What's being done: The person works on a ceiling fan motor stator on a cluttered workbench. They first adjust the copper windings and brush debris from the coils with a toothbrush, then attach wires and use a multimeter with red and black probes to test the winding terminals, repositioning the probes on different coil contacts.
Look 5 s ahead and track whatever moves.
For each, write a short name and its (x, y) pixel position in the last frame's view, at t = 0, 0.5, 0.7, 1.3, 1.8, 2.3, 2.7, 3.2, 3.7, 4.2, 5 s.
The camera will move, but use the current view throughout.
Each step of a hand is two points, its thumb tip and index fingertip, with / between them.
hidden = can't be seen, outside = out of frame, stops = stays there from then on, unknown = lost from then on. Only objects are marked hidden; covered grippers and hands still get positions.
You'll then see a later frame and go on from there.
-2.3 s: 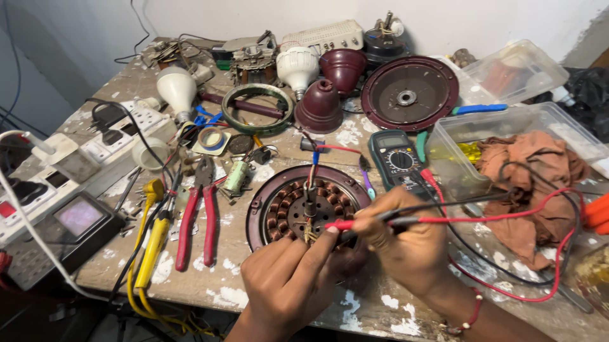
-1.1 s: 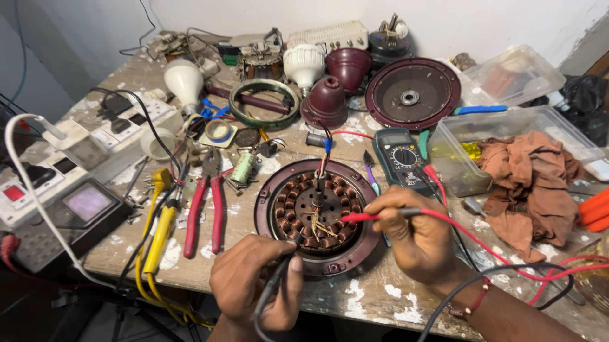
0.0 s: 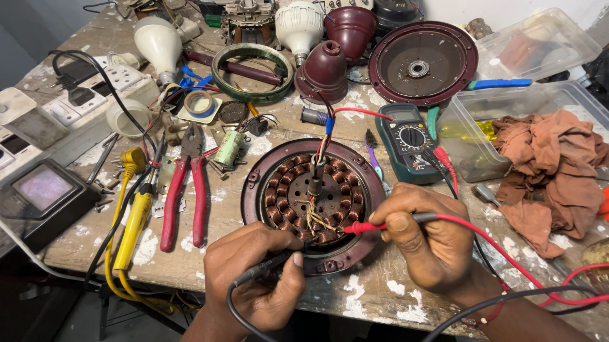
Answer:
red multimeter probe: (385, 224) (383, 229) (381, 228) (381, 229) (379, 229) (379, 229) (374, 228) (369, 220) (397, 210) (417, 166) (412, 189)
black multimeter probe: (269, 264) (265, 263) (266, 265) (260, 263) (257, 261) (249, 259) (243, 255) (260, 246) (241, 234) (264, 222) (258, 233)
left hand: (295, 255)/(293, 242) (293, 252)/(291, 242) (293, 255)/(291, 243) (293, 251)/(288, 242) (293, 252)/(288, 242) (287, 249)/(283, 239) (280, 247)/(274, 240) (288, 242)/(283, 232) (261, 209)/(253, 190) (271, 209)/(268, 175) (282, 223)/(278, 196)
right hand: (391, 216)/(380, 218) (378, 229)/(375, 223) (373, 231)/(373, 224) (374, 234)/(372, 227) (373, 236)/(371, 227) (372, 236)/(371, 227) (362, 233)/(365, 226) (353, 221)/(359, 216) (385, 223)/(377, 191) (389, 185)/(391, 141) (392, 181)/(383, 159)

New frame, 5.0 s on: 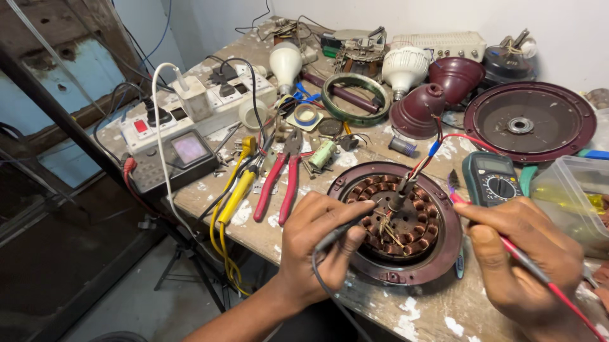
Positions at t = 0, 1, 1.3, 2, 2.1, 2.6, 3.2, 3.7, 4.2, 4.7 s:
red multimeter probe: (497, 237) (472, 260) (465, 264) (450, 273) (448, 273) (439, 252) (431, 250) (428, 249) (423, 248) (424, 243)
black multimeter probe: (341, 230) (342, 251) (349, 255) (327, 240) (326, 240) (327, 239) (310, 227) (301, 221) (299, 219) (307, 221)
left hand: (365, 228)/(366, 205) (359, 253)/(370, 245) (368, 261)/(375, 246) (345, 242)/(354, 239) (344, 240)/(354, 237) (344, 242)/(353, 238) (323, 230)/(331, 228) (313, 224)/(320, 221) (309, 221)/(318, 219) (318, 222)/(328, 220)
right hand: (475, 224)/(470, 201) (447, 259)/(441, 255) (440, 263)/(434, 258) (429, 272)/(423, 262) (427, 271)/(423, 263) (417, 243)/(411, 244) (412, 237)/(406, 244) (411, 237)/(406, 244) (409, 238)/(406, 243) (411, 231)/(404, 240)

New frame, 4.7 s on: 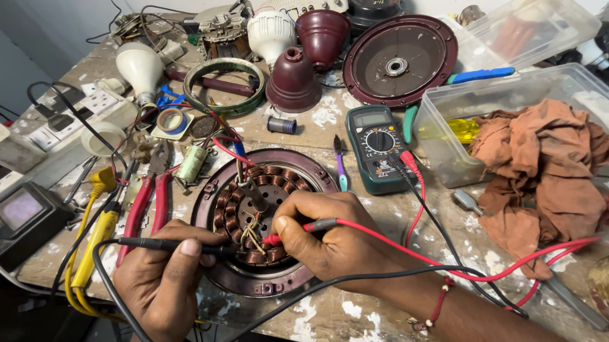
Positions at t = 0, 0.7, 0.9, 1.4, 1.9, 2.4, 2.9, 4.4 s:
red multimeter probe: (300, 230) (289, 233) (289, 232) (300, 232) (319, 221) (332, 162) (326, 176) (318, 175)
black multimeter probe: (176, 246) (156, 252) (153, 250) (180, 242) (197, 235) (186, 221) (193, 221) (187, 222)
left hand: (189, 243)/(207, 234) (167, 241)/(182, 242) (166, 246)/(182, 245) (195, 238)/(213, 232) (212, 236)/(230, 235) (195, 219)/(193, 200) (221, 223)/(202, 203) (212, 216)/(196, 197)
right hand: (277, 224)/(283, 232) (271, 231)/(276, 236) (270, 230)/(276, 235) (278, 227)/(283, 232) (298, 213)/(296, 220) (290, 191)/(296, 148) (278, 192)/(289, 173) (293, 190)/(284, 163)

